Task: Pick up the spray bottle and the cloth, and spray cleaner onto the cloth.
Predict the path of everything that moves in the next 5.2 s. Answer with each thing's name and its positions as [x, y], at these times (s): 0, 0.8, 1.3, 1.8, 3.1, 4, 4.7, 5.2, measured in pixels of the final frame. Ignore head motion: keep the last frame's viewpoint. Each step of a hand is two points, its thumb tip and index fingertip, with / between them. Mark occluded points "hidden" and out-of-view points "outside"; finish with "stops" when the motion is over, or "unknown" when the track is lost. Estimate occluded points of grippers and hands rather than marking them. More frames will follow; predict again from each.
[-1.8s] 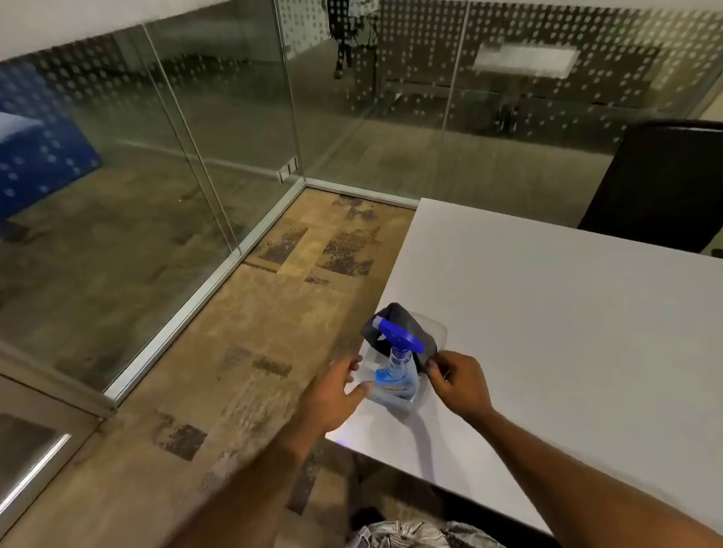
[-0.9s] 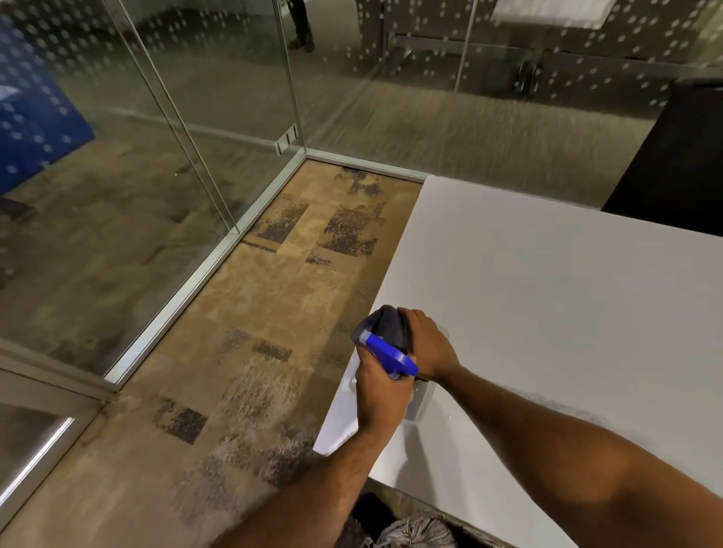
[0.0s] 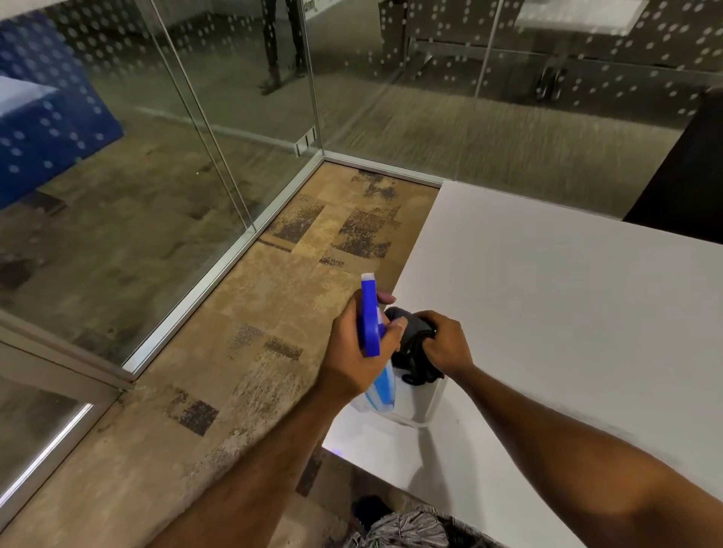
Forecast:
blue spray bottle: [376, 353] [309, 407] [270, 436] [201, 511] outside outside [199, 517] [320, 390]
dark grey cloth: [412, 343] [384, 342] [369, 341] [292, 348] [201, 398] [201, 403] [284, 378] [410, 340]
left hand: [403, 322]/[392, 299] [331, 377]/[322, 356] [298, 400]/[285, 371] [223, 449]/[229, 424] [219, 478]/[211, 479] [234, 487]/[233, 489] [233, 451]/[235, 425] [348, 350]/[315, 315]
right hand: [424, 340]/[412, 322] [409, 336]/[411, 316] [397, 304]/[380, 292] [350, 324]/[337, 322] [263, 361]/[238, 358] [259, 369]/[237, 373] [335, 342]/[307, 343] [462, 318]/[432, 314]

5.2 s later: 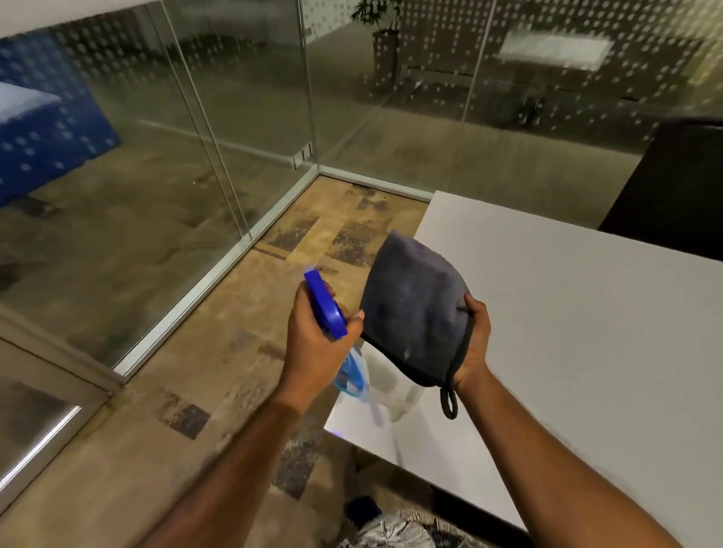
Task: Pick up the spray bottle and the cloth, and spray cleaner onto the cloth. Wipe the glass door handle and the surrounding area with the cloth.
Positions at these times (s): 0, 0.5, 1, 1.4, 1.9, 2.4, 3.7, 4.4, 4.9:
blue spray bottle: [340, 345] [391, 328] [395, 349] [391, 350] [378, 343] [378, 343] hidden hidden hidden
dark grey cloth: [416, 307] [450, 295] [451, 289] [448, 276] [392, 232] [188, 305] outside outside outside
left hand: [362, 315]/[333, 286] [413, 307]/[372, 280] [412, 340]/[374, 303] [410, 348]/[378, 312] [343, 286]/[317, 251] [158, 289]/[158, 267] outside outside outside
right hand: [458, 293]/[432, 291] [492, 282]/[466, 280] [498, 281]/[473, 278] [499, 269]/[477, 265] [446, 220]/[422, 218] [246, 257]/[168, 267] outside outside outside

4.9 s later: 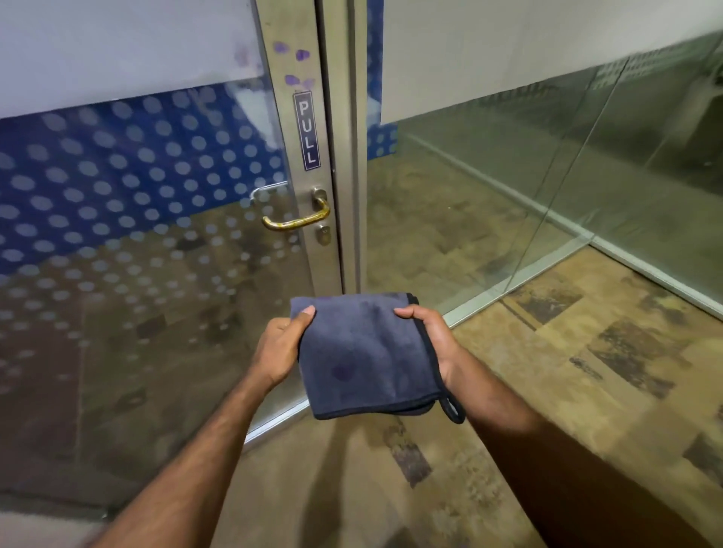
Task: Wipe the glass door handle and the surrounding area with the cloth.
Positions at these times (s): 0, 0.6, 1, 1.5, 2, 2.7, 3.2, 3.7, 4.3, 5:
dark grey cloth: [367, 355] [364, 266] [376, 180] [362, 109] [315, 88] [312, 85] [320, 97] [327, 93] [318, 84] [312, 104]
left hand: [313, 305]/[302, 340] [306, 233]/[321, 240] [297, 132]/[278, 114] [247, 45]/outside [243, 34]/outside [232, 26]/outside [231, 25]/outside [231, 25]/outside [229, 26]/outside outside
right hand: [393, 315]/[381, 332] [386, 235]/[370, 252] [407, 164]/[384, 168] [360, 100]/[347, 96] [267, 115]/[298, 54] [286, 133]/[282, 82] [281, 142]/[313, 67] [305, 130]/[306, 63] [288, 118]/[293, 39] [297, 146]/[278, 63]

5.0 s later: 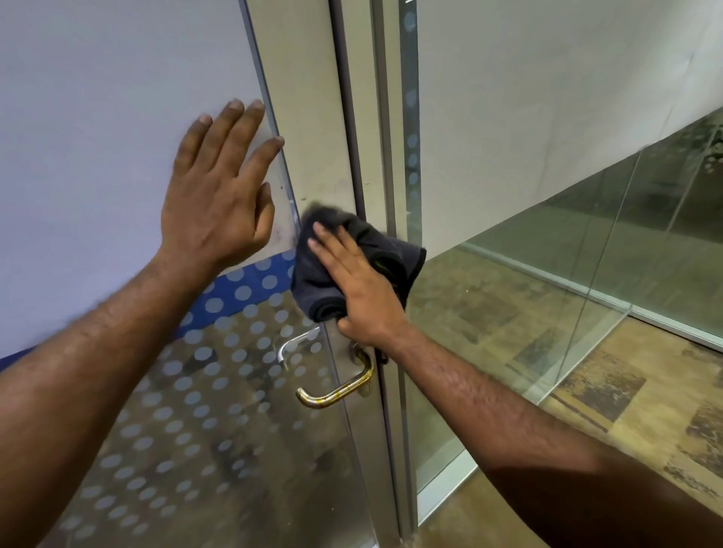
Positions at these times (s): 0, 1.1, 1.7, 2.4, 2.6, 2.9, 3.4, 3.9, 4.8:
dark grey cloth: [354, 266] [342, 263] [355, 230] [354, 289] [350, 288] [360, 333] [359, 336] [353, 342] [357, 337]
left hand: [263, 182]/[267, 127] [271, 179]/[277, 131] [271, 179]/[275, 130] [272, 180]/[275, 129] [272, 180]/[275, 129] [273, 180]/[276, 128] [274, 180]/[273, 129] [275, 182]/[274, 128] [299, 234]/[298, 175]
right hand: [337, 309]/[315, 233] [325, 307]/[320, 226] [336, 264]/[333, 186] [353, 320]/[335, 254] [336, 327]/[328, 254] [370, 359]/[338, 303] [363, 366]/[327, 310] [350, 366]/[323, 304] [357, 360]/[340, 298]

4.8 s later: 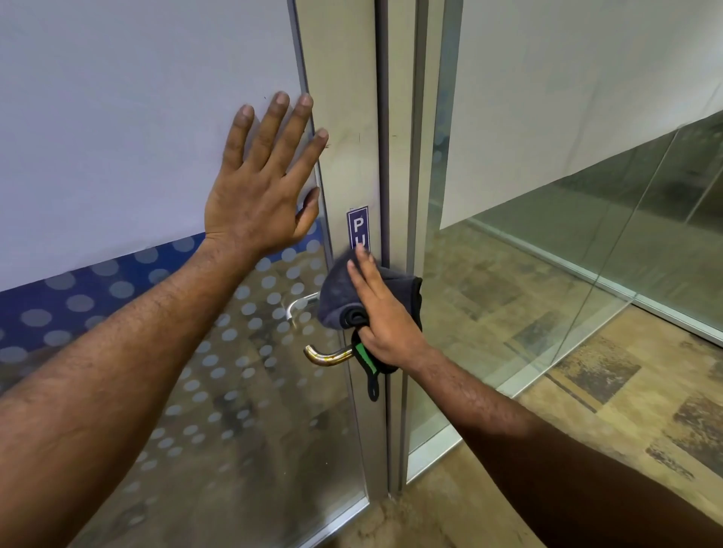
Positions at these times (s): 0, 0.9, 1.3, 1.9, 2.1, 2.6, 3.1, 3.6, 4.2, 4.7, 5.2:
dark grey cloth: [368, 299] [378, 354] [361, 358] [359, 366] [383, 369] [362, 351] [362, 366] [375, 389] [355, 367] [351, 363] [353, 378]
right hand: [366, 322]/[354, 259] [383, 377]/[354, 334] [363, 384]/[346, 332] [372, 393]/[354, 333] [390, 357]/[379, 310] [371, 373]/[354, 319] [362, 367]/[366, 321] [378, 348]/[380, 320] [358, 397]/[365, 323] [332, 396]/[332, 329] [285, 353]/[309, 333]

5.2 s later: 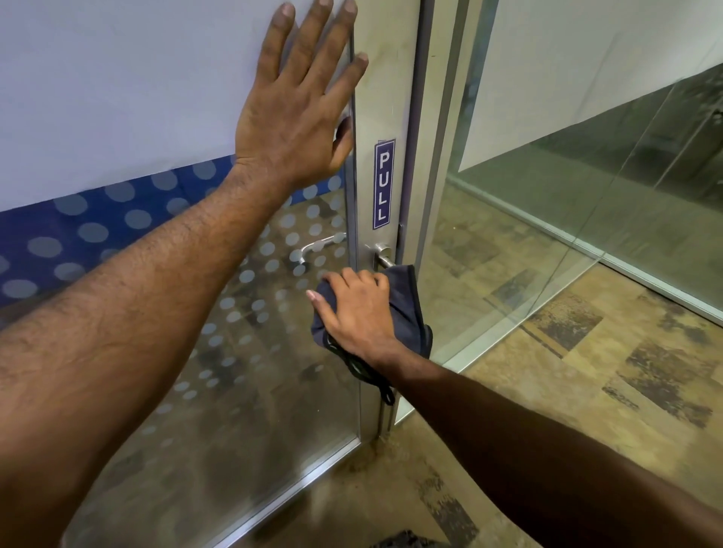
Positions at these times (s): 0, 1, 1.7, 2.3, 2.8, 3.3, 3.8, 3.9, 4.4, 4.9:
dark grey cloth: [375, 319] [354, 320] [406, 304] [398, 295] [351, 317] [363, 325] [405, 351] [411, 366] [435, 379] [498, 374]
left hand: [353, 109]/[357, 36] [351, 137]/[353, 69] [348, 139]/[352, 73] [345, 137]/[348, 76] [349, 135]/[350, 74] [348, 139]/[349, 81] [355, 228]/[356, 194] [366, 276]/[365, 257] [445, 345]/[425, 336] [507, 355]/[511, 350]
right hand: [308, 294]/[327, 276] [319, 339]/[303, 294] [385, 318]/[378, 307] [405, 269]/[419, 245] [322, 312]/[359, 275] [348, 348]/[324, 310] [392, 376]/[383, 335] [397, 376]/[395, 334] [422, 383]/[439, 326] [511, 387]/[533, 319]

